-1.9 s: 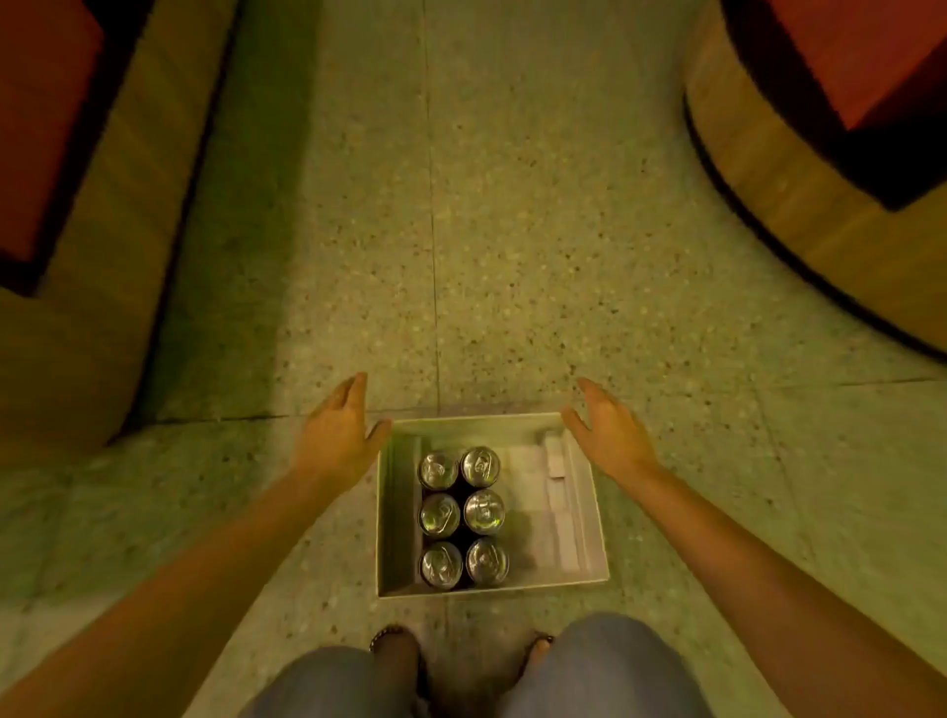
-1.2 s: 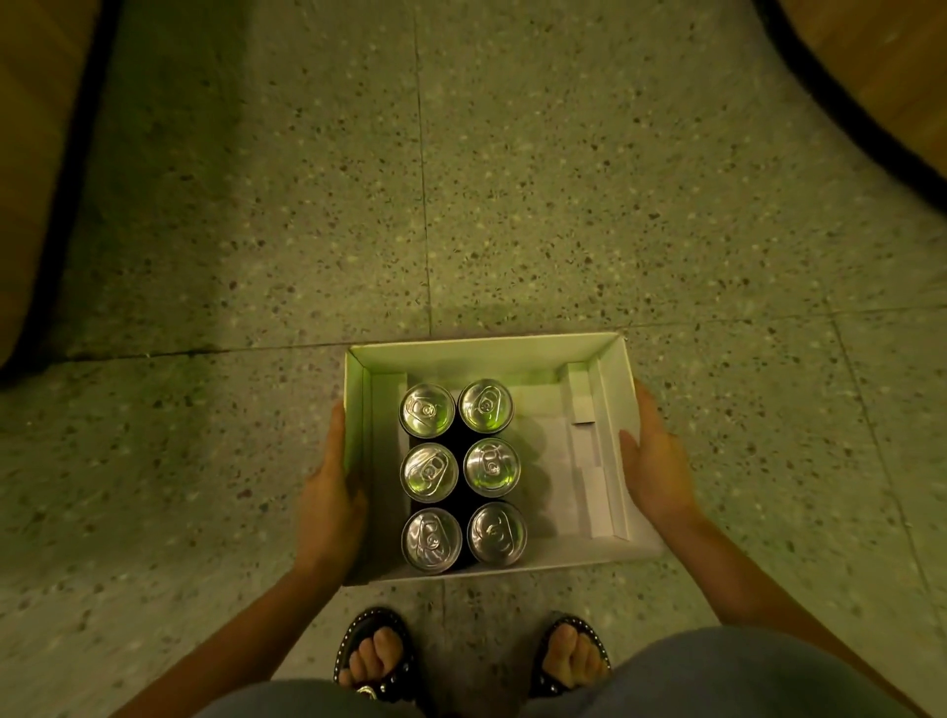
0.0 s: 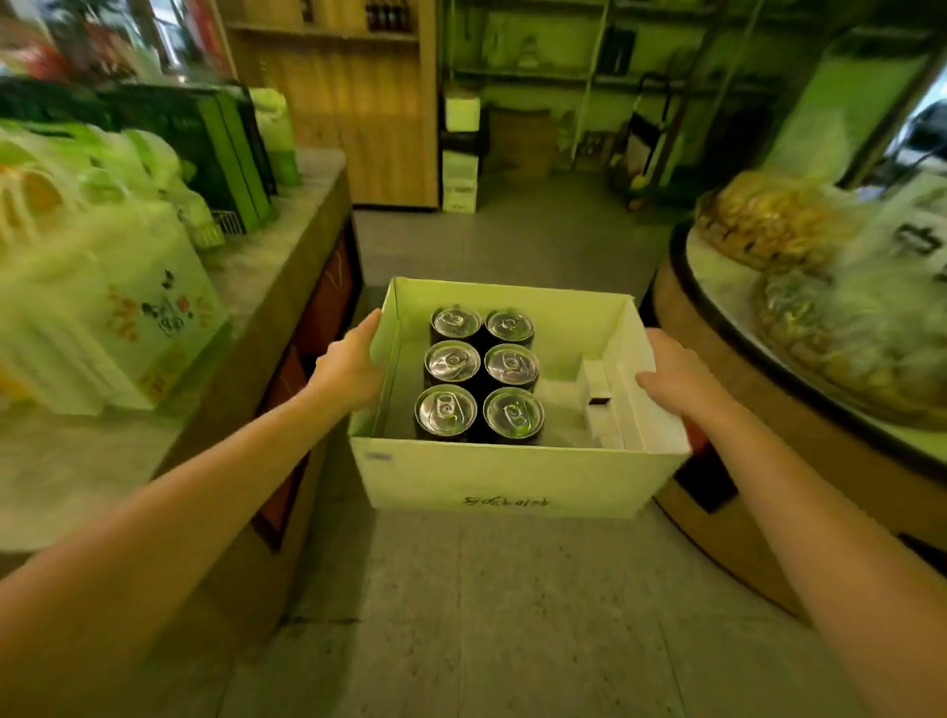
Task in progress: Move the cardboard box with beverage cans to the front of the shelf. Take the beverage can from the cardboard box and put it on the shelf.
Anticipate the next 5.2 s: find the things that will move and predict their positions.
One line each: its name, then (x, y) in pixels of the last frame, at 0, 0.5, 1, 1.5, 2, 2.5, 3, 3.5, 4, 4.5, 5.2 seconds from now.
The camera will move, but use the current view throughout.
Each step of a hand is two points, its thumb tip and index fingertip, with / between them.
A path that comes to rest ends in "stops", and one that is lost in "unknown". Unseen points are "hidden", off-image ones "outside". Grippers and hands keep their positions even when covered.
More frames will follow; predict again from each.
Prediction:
white cardboard box: (515, 400) (499, 259) (506, 135) (462, 81) (445, 55) (407, 33) (357, 23) (304, 16) (262, 19) (263, 37) (294, 141)
left hand: (372, 360)/(377, 298) (365, 237)/(376, 185) (404, 132)/(402, 93) (392, 85)/(389, 58) (392, 55)/(389, 35) (360, 38)/(355, 22) (313, 26)/(308, 14) (266, 29)/(257, 16) (229, 35)/(225, 23) (245, 64)/(245, 58) (280, 164)/(283, 159)
right hand: (639, 365)/(634, 330) (617, 238)/(613, 213) (578, 125)/(572, 107) (517, 82)/(512, 71) (487, 55)/(484, 48) (438, 35)/(432, 31) (381, 25)/(376, 19) (323, 22)/(318, 16) (292, 32)/(291, 27) (299, 61)/(303, 55) (325, 161)/(329, 158)

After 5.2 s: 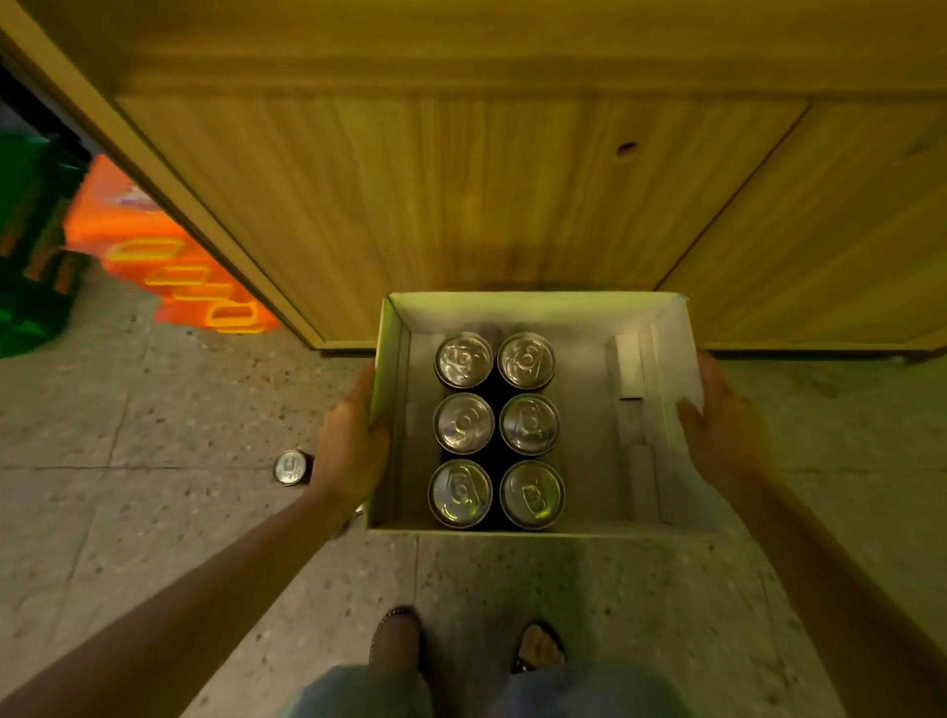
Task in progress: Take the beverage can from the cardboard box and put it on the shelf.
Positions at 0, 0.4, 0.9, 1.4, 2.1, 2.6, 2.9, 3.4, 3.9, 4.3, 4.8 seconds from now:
white cardboard box: (540, 415) (511, 444) (512, 432) stops
black Pepsi can: (465, 361) (465, 361) (465, 361) (472, 405) (467, 387) hidden hidden hidden hidden hidden hidden
black Pepsi can: (527, 361) (527, 361) (527, 361) (490, 407) (490, 387) hidden hidden hidden hidden hidden hidden
left hand: (382, 422)/(388, 363) (415, 447)/(421, 408) (425, 431)/(425, 394) (489, 420)/(481, 377) (495, 400)/(488, 370) outside unknown
right hand: (674, 398)/(687, 347) (602, 434)/(609, 398) (589, 425)/(600, 393) (490, 419)/(497, 381) (495, 394)/(505, 360) outside unknown

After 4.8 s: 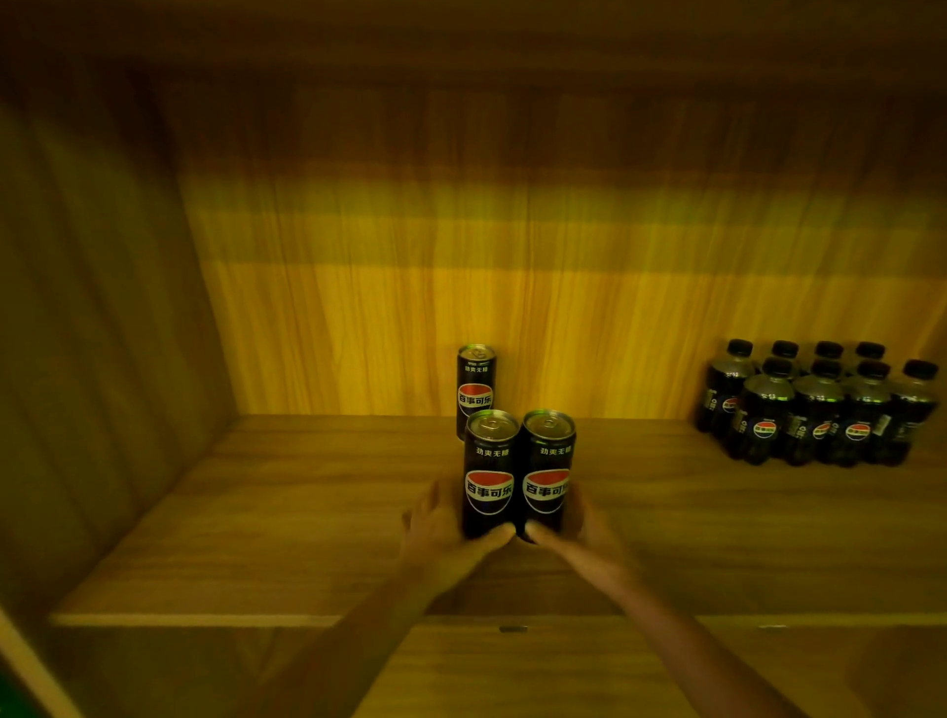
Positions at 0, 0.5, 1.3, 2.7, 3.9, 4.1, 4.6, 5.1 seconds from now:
black Pepsi can: (490, 475) (484, 441) (479, 418) hidden hidden hidden (483, 378) (483, 378)
black Pepsi can: (546, 474) (533, 439) (523, 418) hidden hidden hidden (528, 378) (528, 378)
left hand: (515, 523)/(465, 466) (502, 474)/(455, 439) (501, 458)/(441, 425) outside outside outside outside outside/(407, 663)
right hand: (515, 521)/(554, 480) (500, 475)/(536, 456) (504, 465)/(540, 438) outside outside outside outside outside/(491, 657)

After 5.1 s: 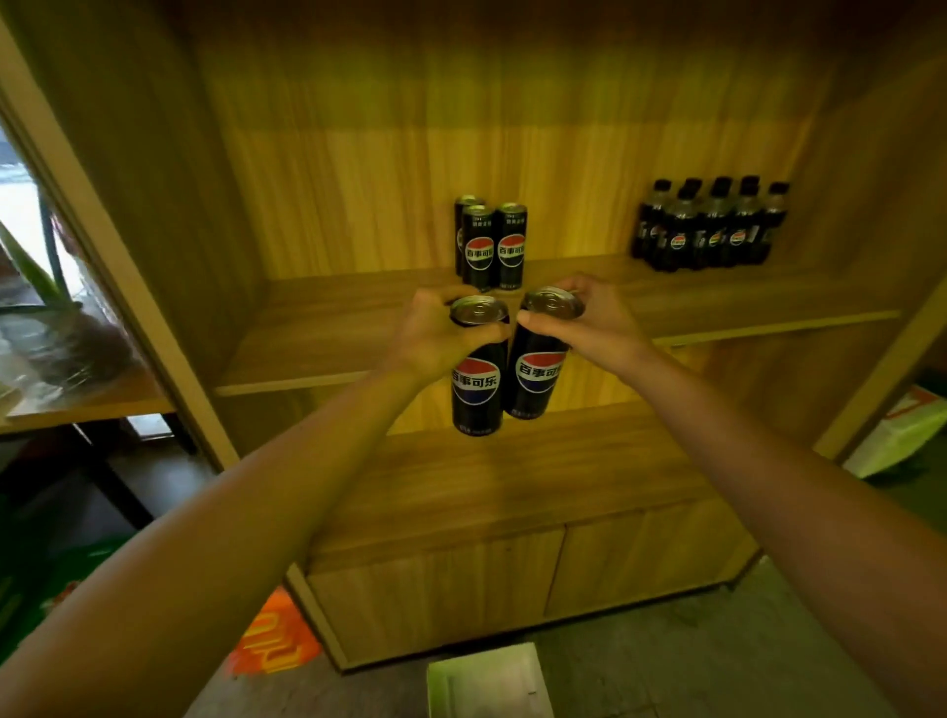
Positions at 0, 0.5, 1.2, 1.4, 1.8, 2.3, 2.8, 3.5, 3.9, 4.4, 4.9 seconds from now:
black Pepsi can: (478, 366) (497, 267) (490, 257) (485, 264) (480, 268) (481, 245) stops
black Pepsi can: (542, 354) (538, 264) (522, 258) (520, 263) (518, 265) (517, 243) stops
left hand: (507, 336)/(497, 305) (517, 241)/(482, 203) (512, 222)/(464, 205) (508, 284)/(463, 270) (498, 300)/(461, 283) (478, 296)/(435, 262) (410, 413)/(370, 353) (439, 598)/(409, 545) (468, 714)/(449, 668) outside outside/(470, 717)
right hand: (516, 316)/(538, 298) (516, 240)/(526, 227) (505, 227)/(526, 220) (513, 288)/(526, 282) (508, 296)/(521, 292) (520, 280)/(545, 251) (451, 401)/(460, 343) (468, 591)/(475, 539) (485, 705)/(490, 664) outside outside/(488, 706)

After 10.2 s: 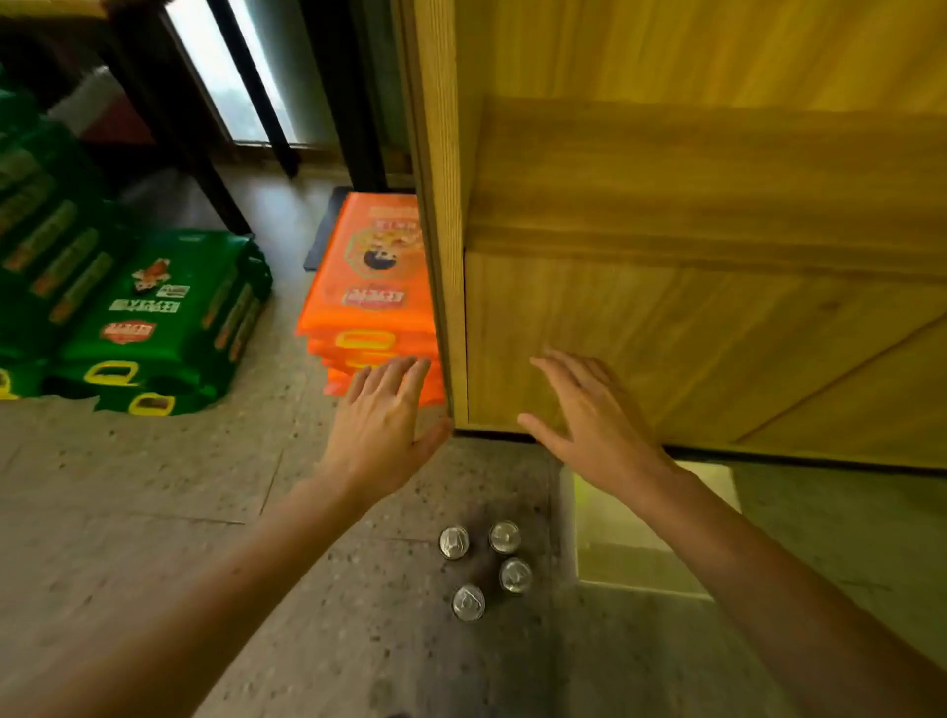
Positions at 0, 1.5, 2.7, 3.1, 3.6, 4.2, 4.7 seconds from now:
black Pepsi can: (454, 542) (467, 334) hidden hidden hidden hidden hidden
black Pepsi can: (505, 537) (560, 350) hidden hidden hidden hidden hidden
left hand: (454, 417)/(426, 354) (504, 380)/(485, 254) unknown
right hand: (515, 409)/(531, 351) (534, 375)/(546, 276) unknown

